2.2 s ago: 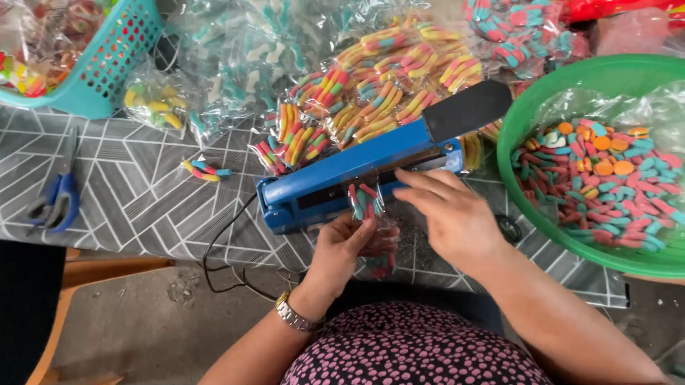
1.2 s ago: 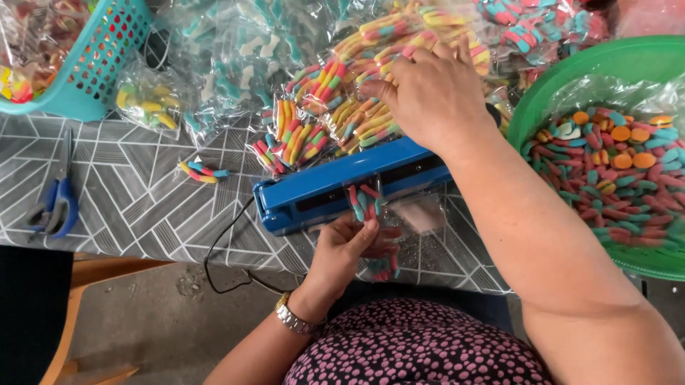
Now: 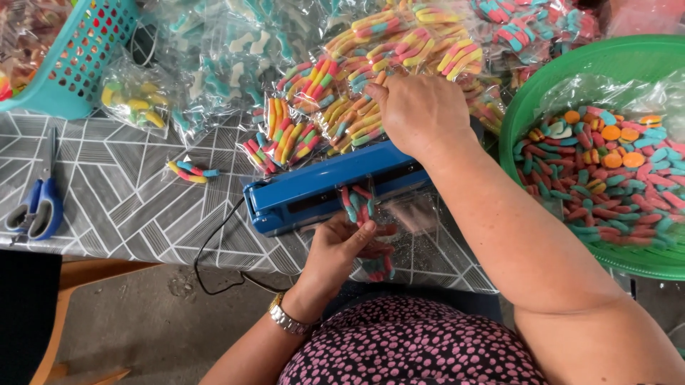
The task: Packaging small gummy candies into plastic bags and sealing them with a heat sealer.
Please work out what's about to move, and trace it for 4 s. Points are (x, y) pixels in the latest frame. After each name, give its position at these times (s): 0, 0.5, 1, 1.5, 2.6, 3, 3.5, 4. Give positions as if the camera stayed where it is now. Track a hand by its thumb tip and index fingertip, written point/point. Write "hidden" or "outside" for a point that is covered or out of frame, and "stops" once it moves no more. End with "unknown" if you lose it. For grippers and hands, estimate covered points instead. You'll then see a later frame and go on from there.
blue heat sealer with black handle: (360, 176) (359, 181) (362, 181) (369, 165) stops
left hand: (374, 224)/(384, 234) (373, 224)/(382, 231) (373, 222)/(384, 223) (372, 224)/(376, 220) (380, 222)/(370, 240) (373, 223)/(373, 225) (376, 221)/(370, 238) (385, 220)/(381, 235)
right hand: (369, 90)/(396, 108) (371, 89)/(393, 94) (372, 83)/(395, 100) (418, 180)/(404, 171) (391, 195)/(367, 171) (364, 206)/(345, 188) (363, 171)/(374, 175) (365, 190)/(365, 176)

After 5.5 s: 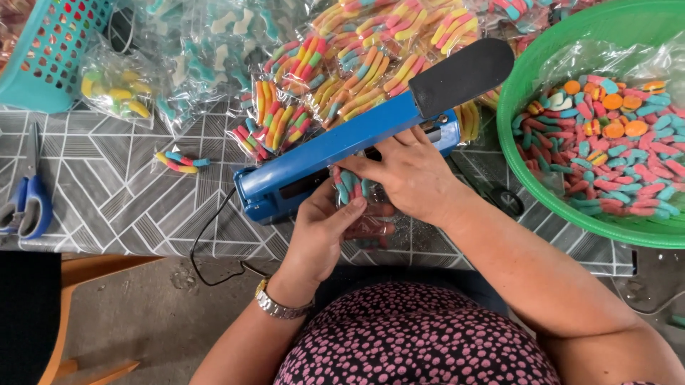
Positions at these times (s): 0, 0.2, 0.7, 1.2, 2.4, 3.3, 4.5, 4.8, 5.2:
clear packet of pink and blue gummies: (359, 203) (360, 200) (373, 218) (379, 239) (384, 224) (390, 224) (370, 212) (364, 204) (382, 225)
black scissors: (491, 192) (491, 192) (491, 192) (491, 192) (491, 192) (491, 192) (495, 207) (505, 230) (473, 277)
left hand: (369, 199)/(367, 178) (372, 205)/(368, 178) (380, 236)/(379, 203) (381, 221)/(385, 215) (397, 245)/(389, 205) (395, 245)/(387, 200) (368, 243)/(381, 205) (365, 241)/(376, 191) (377, 252)/(395, 193)
right hand: (359, 160)/(332, 160) (361, 155)/(331, 162) (396, 188)/(382, 182) (386, 223)/(380, 224) (393, 216)/(389, 193) (411, 189)/(404, 193) (499, 223)/(504, 197) (508, 252)/(508, 217) (477, 303)/(454, 265)

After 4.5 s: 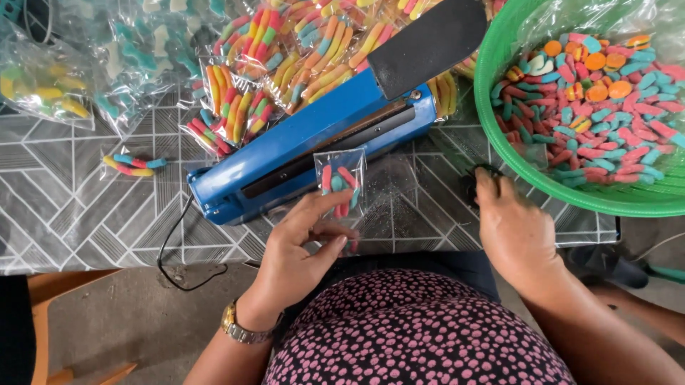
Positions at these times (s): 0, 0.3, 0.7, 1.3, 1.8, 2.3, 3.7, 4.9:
clear packet of pink and blue gummies: (341, 203) (333, 196) (353, 217) (375, 229) (380, 233) (382, 242) (405, 212) hidden
black scissors: (475, 184) (487, 206) (455, 260) (439, 262) (423, 258) (421, 264) (461, 179) (461, 179)
left hand: (343, 236)/(352, 196) (338, 235)/(345, 181) (351, 246)/(364, 182) (370, 257)/(396, 197) (382, 266)/(400, 200) (380, 275)/(402, 209) (379, 260)/(420, 212) unknown
right hand: (480, 199)/(483, 172) (490, 228)/(490, 191) (460, 286)/(436, 248) (436, 286)/(414, 255) (425, 285)/(403, 254) (429, 294)/(404, 265) (419, 212)/(411, 190) (474, 163)/(470, 152)

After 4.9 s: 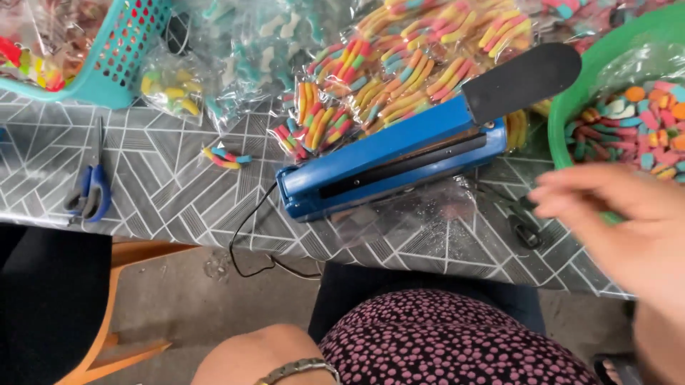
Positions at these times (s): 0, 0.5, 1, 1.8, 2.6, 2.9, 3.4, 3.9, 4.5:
small clear plastic bag: hidden (418, 209) (419, 211) (429, 208) (437, 244) (434, 244) (421, 253) (412, 249) (421, 251)
right hand: (547, 194)/(544, 183) (430, 217)/(431, 206) (427, 217)/(431, 210) (439, 236)/(443, 239) (450, 245)/(457, 247) (452, 241)/(464, 245) (491, 240)/(496, 218) (677, 150)/(654, 140) (669, 134)/(651, 126)

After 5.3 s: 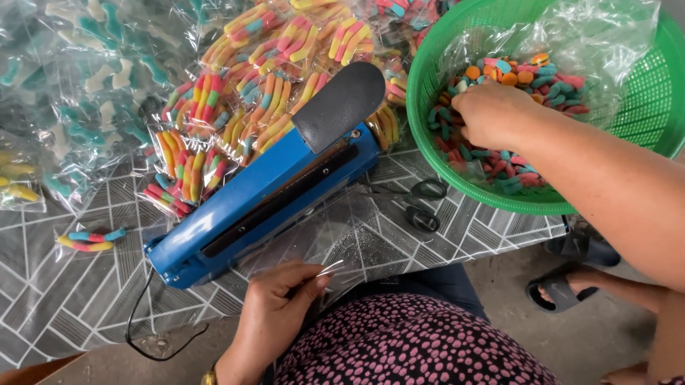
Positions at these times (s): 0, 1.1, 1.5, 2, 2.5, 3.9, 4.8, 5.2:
bunch of pink and blue gummy worms: hidden hidden hidden (484, 126) (481, 129) (535, 120) (356, 226) (359, 234)
left hand: (326, 278)/(331, 272) (329, 280)/(334, 274) (328, 277)/(333, 272) (329, 279)/(333, 274) (327, 277)/(331, 272) (325, 272)/(327, 269) (318, 266)/(330, 244) (312, 263)/(329, 240)
right hand: (466, 130)/(459, 109) (474, 125)/(469, 123) (488, 131)/(465, 126) (490, 135)/(477, 119) (486, 136)/(478, 128) (547, 127)/(540, 114) (375, 229)/(350, 207) (378, 237)/(352, 216)

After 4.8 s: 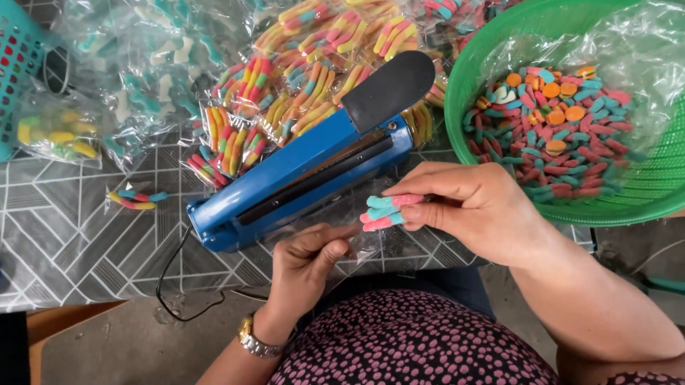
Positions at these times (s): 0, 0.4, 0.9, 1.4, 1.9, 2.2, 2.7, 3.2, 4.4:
small clear plastic bag: (353, 245) (351, 246) (350, 242) (351, 241) (356, 242) (356, 240) (355, 258) (358, 260) (352, 268)
bunch of pink and blue gummy worms: (387, 211) (390, 219) (384, 222) (377, 223) (384, 218) (382, 216) (378, 216) (376, 219) (377, 223)
left hand: (346, 246)/(357, 228) (339, 243)/(356, 225) (341, 243)/(351, 221) (340, 238)/(346, 221) (346, 244)/(349, 227) (347, 242)/(351, 224) (359, 242)/(354, 226) (372, 243)/(363, 230) (373, 248)/(363, 218)
right hand: (406, 216)/(384, 192) (407, 224)/(385, 201) (402, 227)/(380, 205) (393, 225)/(371, 210) (393, 215)/(376, 208) (390, 212)/(379, 211) (383, 210)/(373, 205) (375, 221)/(365, 203) (377, 228)/(368, 212)

